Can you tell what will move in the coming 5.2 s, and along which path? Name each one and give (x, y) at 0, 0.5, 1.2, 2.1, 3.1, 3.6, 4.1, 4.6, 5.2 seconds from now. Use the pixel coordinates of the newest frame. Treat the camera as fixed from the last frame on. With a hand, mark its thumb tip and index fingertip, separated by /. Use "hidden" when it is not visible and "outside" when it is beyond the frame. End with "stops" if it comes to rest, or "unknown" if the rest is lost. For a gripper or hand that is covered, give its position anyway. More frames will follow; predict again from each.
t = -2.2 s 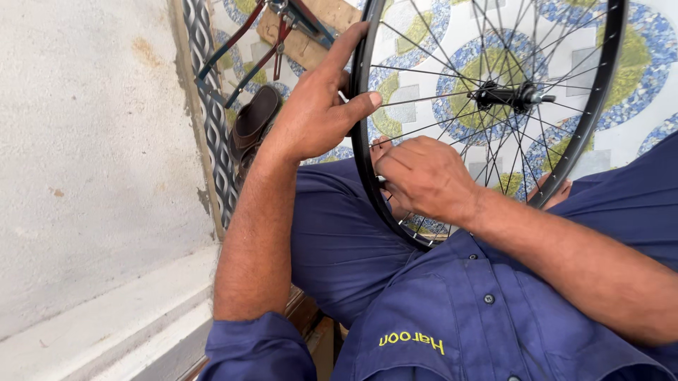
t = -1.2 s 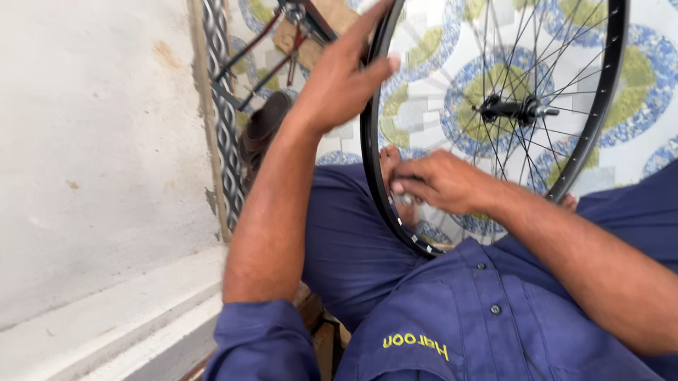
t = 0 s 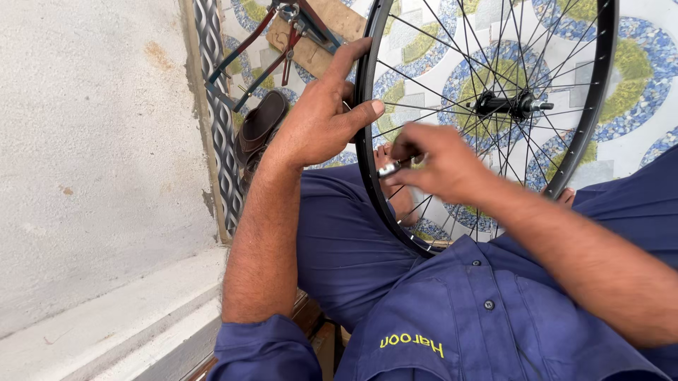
round silver spoke wrench: (390, 168) (387, 166) (388, 167) (390, 167) (389, 165) (390, 173) (390, 170) (410, 194) (396, 173)
left hand: (380, 106)/(365, 42) (383, 99)/(364, 36) (379, 97)/(367, 43) (379, 98)/(367, 44) (380, 99)/(368, 42) (382, 101)/(371, 42) (383, 100)/(370, 41) (392, 70)/(373, 13) (382, 101)/(369, 43)
right hand: (391, 182)/(396, 156) (389, 192)/(381, 162) (400, 184)/(396, 171) (389, 193)/(382, 161) (387, 177)/(392, 160) (386, 176)/(388, 156) (394, 191)/(394, 166) (417, 216)/(414, 198) (395, 183)/(397, 156)

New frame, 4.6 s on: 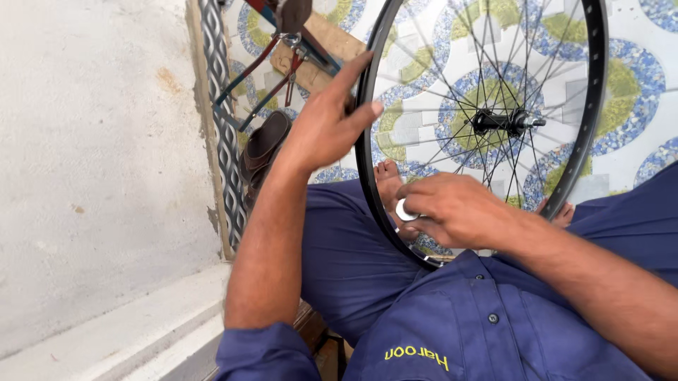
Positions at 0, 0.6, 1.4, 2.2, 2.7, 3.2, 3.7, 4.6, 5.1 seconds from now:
round silver spoke wrench: (407, 210) (393, 189) (391, 189) (391, 187) (389, 188) (389, 192) (396, 194) (396, 184) (391, 186)
left hand: (385, 95)/(367, 46) (378, 123)/(365, 70) (380, 123)/(365, 68) (379, 122)/(367, 69) (376, 124)/(362, 69) (376, 122)/(362, 69) (381, 125)/(371, 67) (381, 121)/(367, 67) (380, 120)/(366, 65)
right hand: (414, 231)/(411, 213) (393, 199)/(394, 173) (395, 209)/(383, 174) (391, 197)/(400, 179) (394, 199)/(405, 185) (389, 192)/(387, 178) (393, 209)/(387, 186) (402, 199)/(397, 182) (393, 212)/(382, 176)

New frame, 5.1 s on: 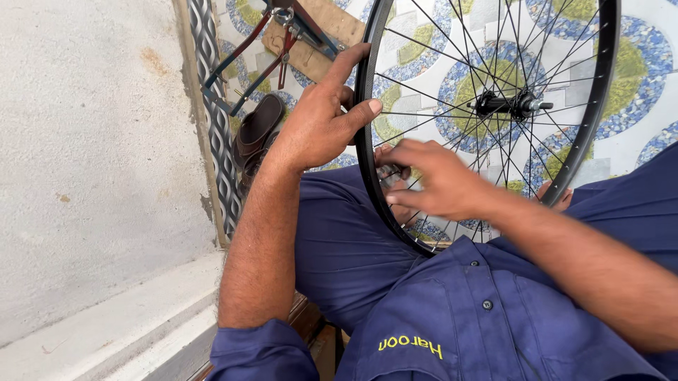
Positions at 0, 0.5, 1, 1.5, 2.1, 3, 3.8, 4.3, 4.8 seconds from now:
round silver spoke wrench: (391, 175) (393, 177) (388, 176) (393, 176) (390, 175) (390, 180) (388, 177) (405, 195) (389, 181)
left hand: (381, 103)/(366, 43) (382, 107)/(368, 46) (377, 107)/(365, 46) (387, 102)/(373, 39) (379, 107)/(367, 48) (379, 106)/(366, 46) (379, 99)/(366, 40) (376, 105)/(360, 46) (372, 91)/(364, 55)
right hand: (392, 201)/(381, 164) (389, 187)/(394, 160) (402, 192)/(396, 179) (386, 184)/(383, 160) (398, 189)/(406, 167) (389, 181)/(387, 163) (393, 183)/(392, 172) (415, 207)/(406, 193) (393, 190)/(400, 175)

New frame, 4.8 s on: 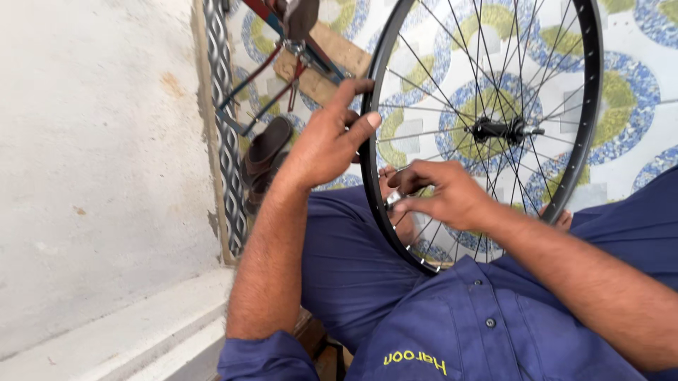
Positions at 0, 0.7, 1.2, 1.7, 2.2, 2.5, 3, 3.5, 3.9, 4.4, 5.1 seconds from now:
black spoked bicycle wheel: (490, 129) (486, 130) (490, 129) (492, 127) (497, 123) (496, 126) (494, 129) (492, 129) (494, 130) (521, 127) (674, 82)
round silver spoke wrench: (393, 198) (391, 203) (395, 202) (395, 200) (396, 200) (396, 200) (394, 203) (393, 205) (392, 203) (419, 176) outside
left hand: (377, 115)/(369, 83) (373, 117)/(364, 82) (377, 117)/(369, 82) (378, 116)/(370, 79) (377, 114)/(370, 77) (376, 115)/(368, 79) (376, 116)/(371, 80) (376, 115)/(369, 79) (379, 114)/(371, 77) (420, 89)/(395, 65) (545, 109)/(573, 44)
right hand: (397, 206)/(404, 192) (398, 222)/(390, 196) (393, 216)/(392, 190) (401, 214)/(394, 197) (395, 211)/(388, 185) (395, 215)/(389, 181) (393, 206)/(391, 191) (402, 211)/(403, 203) (398, 206)/(378, 191) (420, 179)/(417, 170) outside

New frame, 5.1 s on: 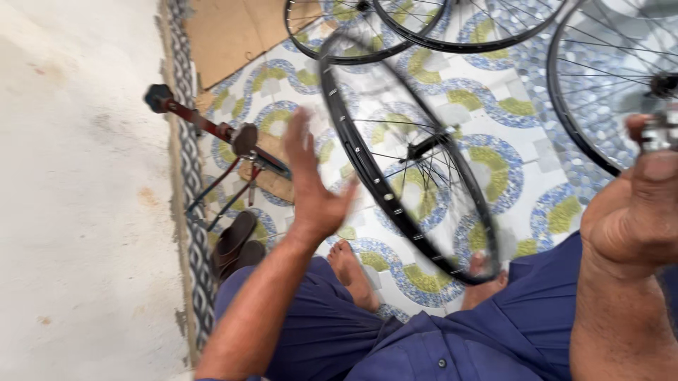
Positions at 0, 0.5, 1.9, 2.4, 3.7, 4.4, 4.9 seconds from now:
black spoked bicycle wheel: (413, 157) (421, 161) (341, 220) (342, 219) (376, 199) (364, 202) (361, 200)
round silver spoke wrench: (659, 133) (436, 155) (394, 169) (391, 171) (328, 276) (327, 277) (314, 273)
left hand: (364, 178)/(355, 146) (320, 171)/(336, 170) (291, 219)/(320, 220) (318, 249)/(323, 199) (298, 184)/(285, 164) (290, 170)/(283, 160) (291, 174)/(289, 167)
right hand: (629, 147)/(629, 136) (440, 169)/(450, 152) (400, 173)/(403, 166) (396, 174)/(401, 168) (335, 285)/(327, 271) (334, 277)/(330, 264) (319, 282)/(319, 269)

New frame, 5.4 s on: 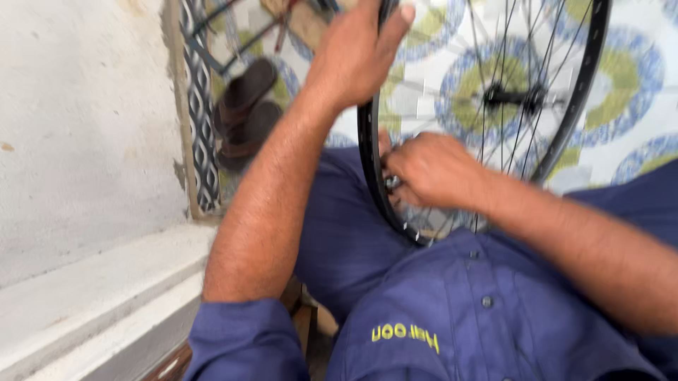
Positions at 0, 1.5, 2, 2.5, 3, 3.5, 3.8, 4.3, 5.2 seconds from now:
black spoked bicycle wheel: (502, 96) (501, 97) (510, 96) (520, 102) (524, 99) (523, 100) (524, 99) (524, 98) (519, 100)
round silver spoke wrench: (393, 182) hidden (391, 185) (432, 195) (407, 178) (406, 178) (406, 178) (401, 179) (407, 179)
left hand: (403, 19)/outside (401, 22)/outside (409, 11)/outside (410, 76)/outside (404, 83)/(386, 12) (404, 82)/(385, 9) (407, 81)/(389, 5) (410, 87)/(391, 4) (415, 83)/outside
right hand: (403, 192)/(407, 174) (397, 181)/(397, 169) (394, 186)/(399, 181) (438, 206)/(434, 186) (401, 187)/(408, 162) (408, 204)/(397, 168) (406, 202)/(395, 163) (414, 190)/(409, 176) (396, 185)/(407, 163)

